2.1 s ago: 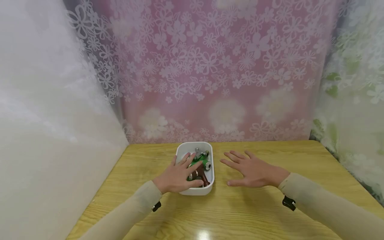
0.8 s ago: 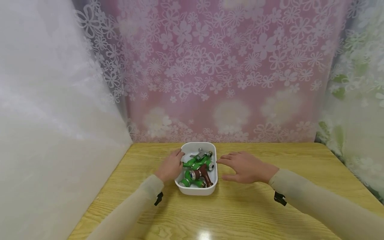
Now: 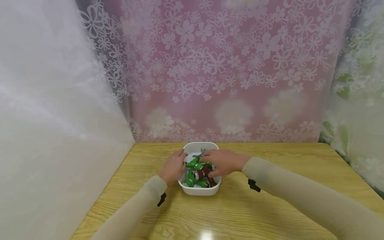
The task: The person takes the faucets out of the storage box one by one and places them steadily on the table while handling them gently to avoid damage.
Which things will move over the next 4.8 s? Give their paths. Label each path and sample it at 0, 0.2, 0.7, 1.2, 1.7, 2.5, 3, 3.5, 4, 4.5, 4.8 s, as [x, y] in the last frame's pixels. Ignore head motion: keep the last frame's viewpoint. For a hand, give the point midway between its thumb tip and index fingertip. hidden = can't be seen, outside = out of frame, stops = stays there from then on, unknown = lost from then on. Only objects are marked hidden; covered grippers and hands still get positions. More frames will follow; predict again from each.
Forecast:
brown faucet: [205, 174] [205, 174] [204, 175] [203, 176] [203, 176] [212, 165] [227, 161] [236, 163] [236, 166] [232, 165] [232, 166]
right hand: [208, 168] [205, 168] [203, 174] [200, 177] [199, 175] [206, 159] [221, 156] [230, 158] [230, 161] [227, 160] [226, 161]

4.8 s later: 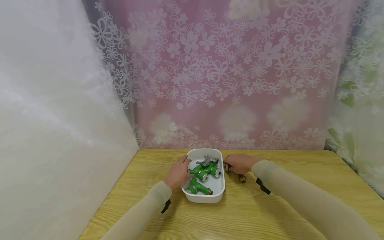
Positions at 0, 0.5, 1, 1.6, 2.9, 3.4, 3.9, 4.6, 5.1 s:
right hand: [230, 167] [235, 168] [237, 167] [233, 166] [214, 173] [204, 184] [196, 189] [202, 191] [200, 187]

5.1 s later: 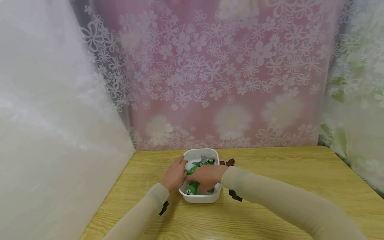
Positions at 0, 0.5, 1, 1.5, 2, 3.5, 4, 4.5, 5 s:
green faucet: [197, 187] [205, 176] [224, 171] [239, 169] [248, 167] stops
right hand: [197, 188] [205, 177] [223, 171] [237, 168] [247, 167] [245, 163] stops

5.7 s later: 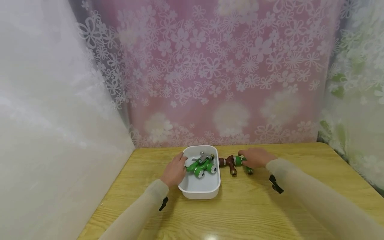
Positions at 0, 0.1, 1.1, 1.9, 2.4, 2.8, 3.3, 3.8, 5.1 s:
green faucet: [196, 169] [196, 169] [196, 169] [193, 169] [193, 178] stops
right hand: [243, 159] [241, 158] [204, 164] [197, 171] [197, 178] [194, 181] [195, 177] [197, 182] [198, 181]

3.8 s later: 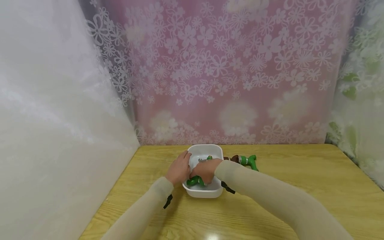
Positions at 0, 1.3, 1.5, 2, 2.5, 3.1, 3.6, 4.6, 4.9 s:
green faucet: [196, 181] [198, 178] [198, 176] [202, 166] [216, 157] [242, 153] [256, 154] [272, 161] [272, 162]
right hand: [202, 180] [203, 180] [202, 177] [204, 170] [218, 157] [241, 151] [254, 154] [272, 166] [272, 168]

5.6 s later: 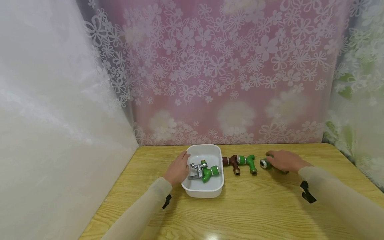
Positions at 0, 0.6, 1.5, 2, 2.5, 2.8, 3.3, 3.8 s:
right hand: [269, 157] [268, 161] [266, 159] [260, 153] [239, 155] [226, 159] [210, 168] [201, 173]

